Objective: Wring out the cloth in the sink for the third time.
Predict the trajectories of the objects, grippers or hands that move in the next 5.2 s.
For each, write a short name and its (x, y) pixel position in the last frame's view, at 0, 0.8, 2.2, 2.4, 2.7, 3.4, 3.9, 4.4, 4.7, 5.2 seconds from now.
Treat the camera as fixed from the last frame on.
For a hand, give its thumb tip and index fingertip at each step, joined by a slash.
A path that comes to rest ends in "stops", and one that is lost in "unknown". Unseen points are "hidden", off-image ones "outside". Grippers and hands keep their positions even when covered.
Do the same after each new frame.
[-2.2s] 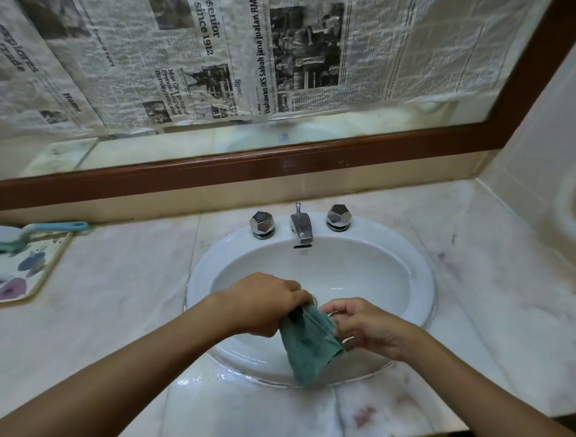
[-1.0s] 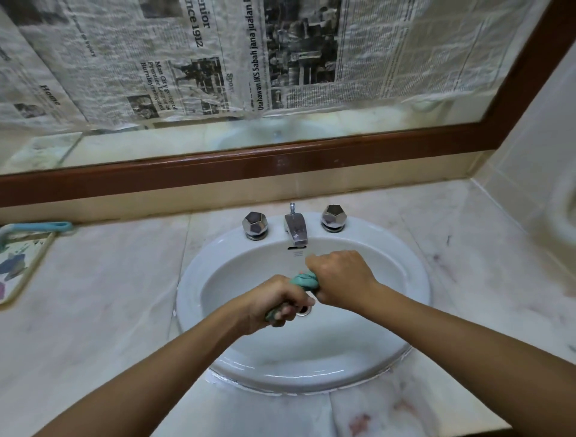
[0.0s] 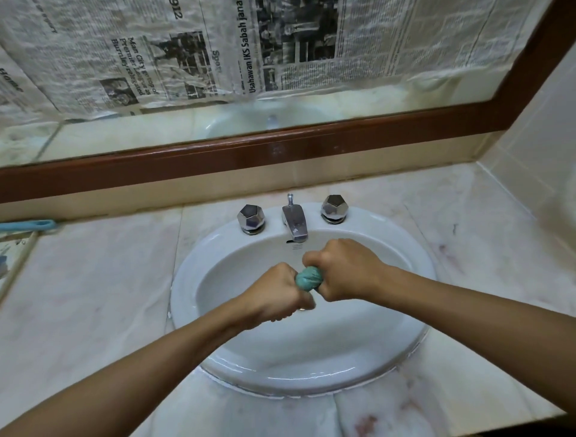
green cloth: (308, 278) (310, 271) (313, 268) (314, 266) (315, 276) (296, 319) (276, 359) (273, 395) (232, 426) outside
left hand: (310, 304)/(299, 303) (321, 300)/(306, 297) (320, 302)/(301, 289) (325, 299)/(302, 285) (319, 291)/(305, 290) (265, 354)/(244, 311) (263, 353)/(268, 347) (241, 392)/(261, 385) (211, 422)/(211, 400) outside
right hand: (325, 282)/(317, 271) (324, 270)/(317, 259) (328, 266)/(316, 245) (332, 264)/(320, 243) (326, 277)/(322, 262) (293, 321)/(294, 331) (283, 353)/(279, 358) (268, 402)/(267, 381) (223, 435)/(227, 406) outside

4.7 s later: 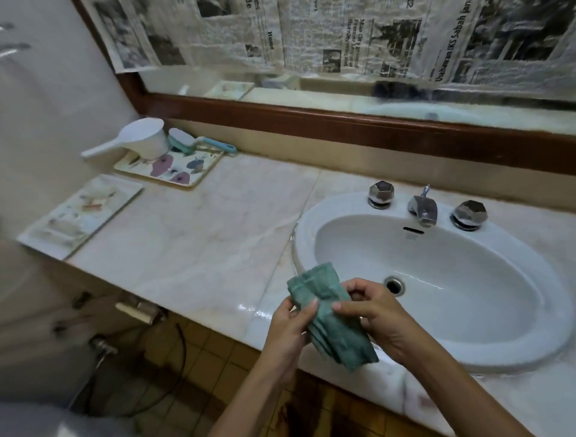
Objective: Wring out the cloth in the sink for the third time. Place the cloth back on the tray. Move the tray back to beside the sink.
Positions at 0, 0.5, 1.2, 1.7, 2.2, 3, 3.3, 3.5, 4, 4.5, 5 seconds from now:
green cloth: (330, 315) (235, 292) (166, 220) (183, 215) (195, 211) stops
white tray of toiletries: (81, 214) (81, 214) (81, 214) (81, 214) (81, 214) (78, 218) (105, 217) (153, 229) (361, 328) outside outside
left hand: (322, 301)/(318, 295) (218, 288)/(222, 285) (124, 249)/(131, 241) (124, 249)/(131, 242) (52, 249)/(49, 240) (42, 245)/(30, 241) (62, 230)/(60, 219) (114, 228)/(116, 216) (305, 277)/(311, 262) (476, 282)/(499, 266) (523, 244)/(520, 230)
right hand: (329, 311)/(334, 299) (238, 278)/(242, 272) (170, 209)/(158, 204) (188, 208)/(190, 201) (127, 196)/(127, 188) (146, 197)/(138, 194) (181, 219)/(178, 217) (229, 248)/(230, 241) (474, 407)/(495, 409) outside outside

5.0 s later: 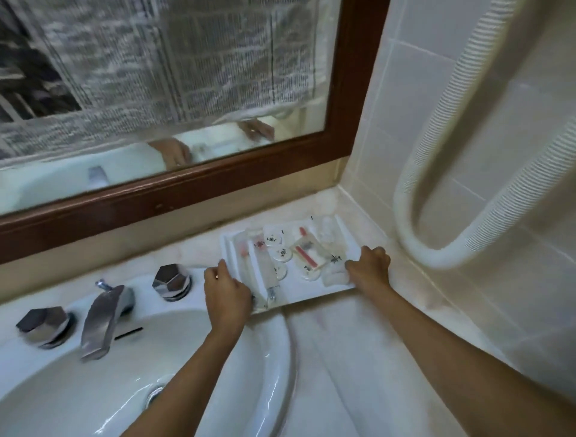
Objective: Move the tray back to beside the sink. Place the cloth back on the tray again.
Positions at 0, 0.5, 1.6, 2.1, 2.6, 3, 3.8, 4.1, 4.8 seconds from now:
white tray of toiletries: (290, 262) (299, 227) (284, 256) hidden hidden hidden hidden hidden hidden
left hand: (229, 285)/(224, 266) (259, 269)/(240, 247) outside unknown
right hand: (351, 261)/(359, 260) (340, 223)/(347, 221) (206, 436)/(200, 431) outside outside outside outside outside outside

